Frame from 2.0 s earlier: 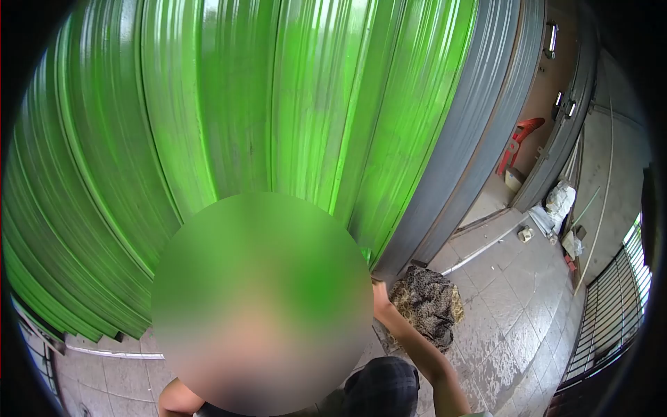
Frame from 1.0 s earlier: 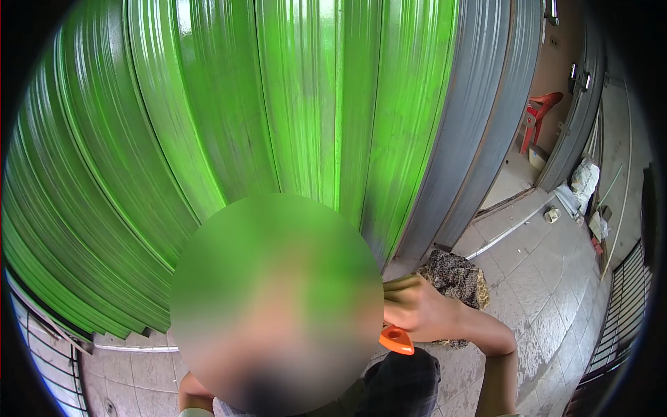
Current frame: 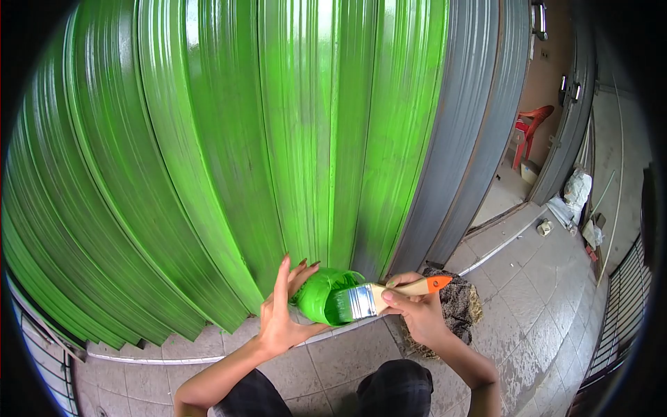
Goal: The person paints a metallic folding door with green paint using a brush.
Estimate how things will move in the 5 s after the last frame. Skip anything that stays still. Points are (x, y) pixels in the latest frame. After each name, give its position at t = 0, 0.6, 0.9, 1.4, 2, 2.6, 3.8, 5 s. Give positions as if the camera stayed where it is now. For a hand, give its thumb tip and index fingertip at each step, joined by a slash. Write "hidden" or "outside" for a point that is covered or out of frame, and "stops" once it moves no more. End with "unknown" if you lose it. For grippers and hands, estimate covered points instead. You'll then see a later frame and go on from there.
paintbrush with orange-tipped wooden handle: (384, 296) (384, 327) (382, 305) (362, 329) (386, 297) (402, 335) (359, 286) (366, 250)
plastic cup of green paint: (328, 296) (334, 302) (331, 302) (332, 302) (334, 300) (348, 319) (320, 333) (313, 345)
left hand: (331, 319)/(285, 254) (333, 326)/(284, 263) (331, 325)/(279, 261) (333, 326)/(288, 262) (338, 328)/(298, 253) (345, 347)/(325, 267) (323, 356)/(295, 308) (316, 367)/(288, 318)
right hand: (386, 293)/(389, 283) (381, 341)/(367, 323) (376, 319)/(365, 305) (363, 332)/(349, 324) (387, 299)/(390, 287) (398, 347)/(386, 332) (357, 296)/(354, 283) (359, 260)/(358, 257)

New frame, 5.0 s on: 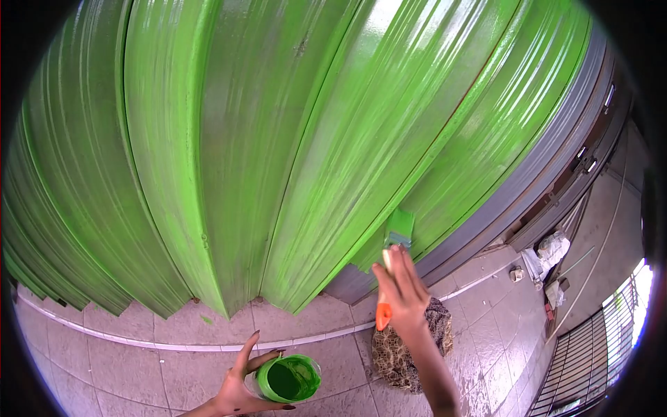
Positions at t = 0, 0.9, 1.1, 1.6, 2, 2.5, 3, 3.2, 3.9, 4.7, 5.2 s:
paintbrush with orange-tipped wooden handle: (391, 263) (351, 308) (356, 309) (354, 314) (367, 315) (355, 328) (373, 315) (394, 311) (365, 322) (407, 308) (373, 321)
right hand: (376, 273)/(377, 269) (346, 318)/(347, 322) (351, 318)/(355, 321) (347, 327)/(349, 330) (356, 326)/(358, 329) (356, 337)/(356, 339) (371, 323)/(372, 330) (385, 322)/(384, 330) (363, 334)/(363, 337) (396, 315)/(394, 323) (369, 328)/(369, 331)

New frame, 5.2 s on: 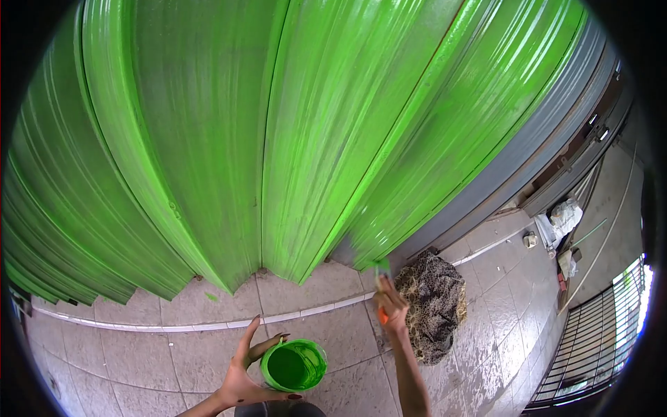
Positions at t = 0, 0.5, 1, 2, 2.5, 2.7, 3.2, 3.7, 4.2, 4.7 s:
paintbrush with orange-tipped wooden handle: (381, 289) (343, 301) (338, 281) (361, 264) (337, 282) (362, 269) (343, 281) (345, 287) (340, 284) (363, 278)
right hand: (378, 296)/(378, 300) (345, 309)/(345, 309) (334, 294)/(338, 297) (355, 270)/(361, 282) (334, 290)/(337, 294) (354, 278)/(360, 289) (340, 291)/(342, 294) (340, 294)/(341, 297) (339, 290)/(343, 295) (357, 288)/(363, 295)

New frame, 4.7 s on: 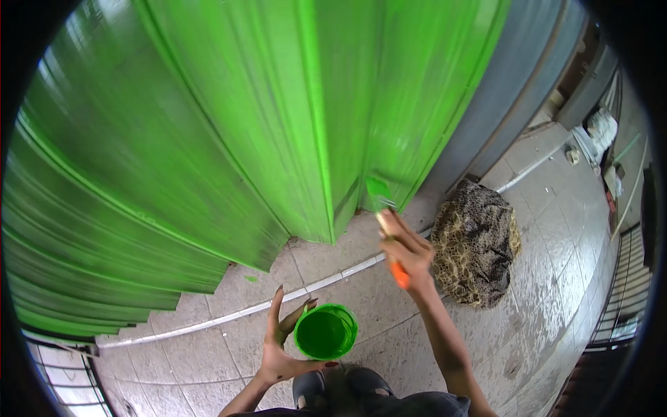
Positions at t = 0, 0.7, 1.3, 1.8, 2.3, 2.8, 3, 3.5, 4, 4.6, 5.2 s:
paintbrush with orange-tipped wooden handle: (387, 226) (332, 361) (317, 374) (351, 323) (402, 254) (385, 220) (378, 223) (377, 228) (371, 241) (371, 231) (378, 215)
plastic cup of green paint: (325, 332) (281, 312) (281, 321) (282, 311) (283, 308) (288, 309) (290, 309) (290, 312) stops
left hand: (331, 363)/(277, 290) (297, 337)/(227, 333) (288, 345)/(253, 345) (304, 334)/(218, 312) (304, 329)/(220, 296) unknown
right hand: (383, 239)/(390, 246) (350, 400)/(351, 389) (329, 404)/(329, 394) (353, 333)/(371, 326) (403, 263)/(406, 261) (380, 230)/(389, 241) (374, 235)/(382, 245) (373, 239)/(378, 245) (370, 247)/(374, 252) (369, 240)/(372, 245) (373, 222)/(380, 235)

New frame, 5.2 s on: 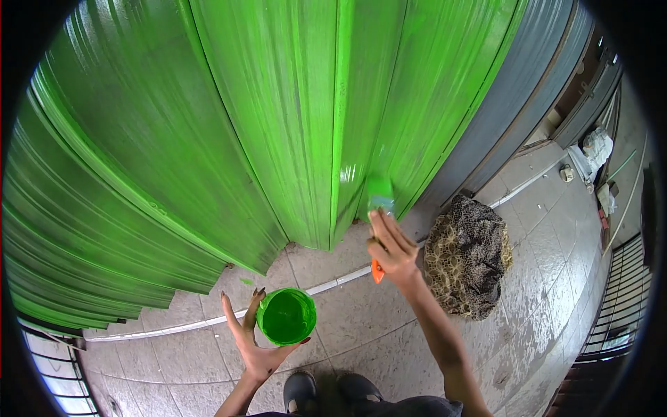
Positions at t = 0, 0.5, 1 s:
paintbrush with orange-tipped wooden handle: (378, 224) (367, 238) (382, 247)
right hand: (373, 230)/(379, 243) (366, 244)/(370, 248) (379, 256)/(384, 260)

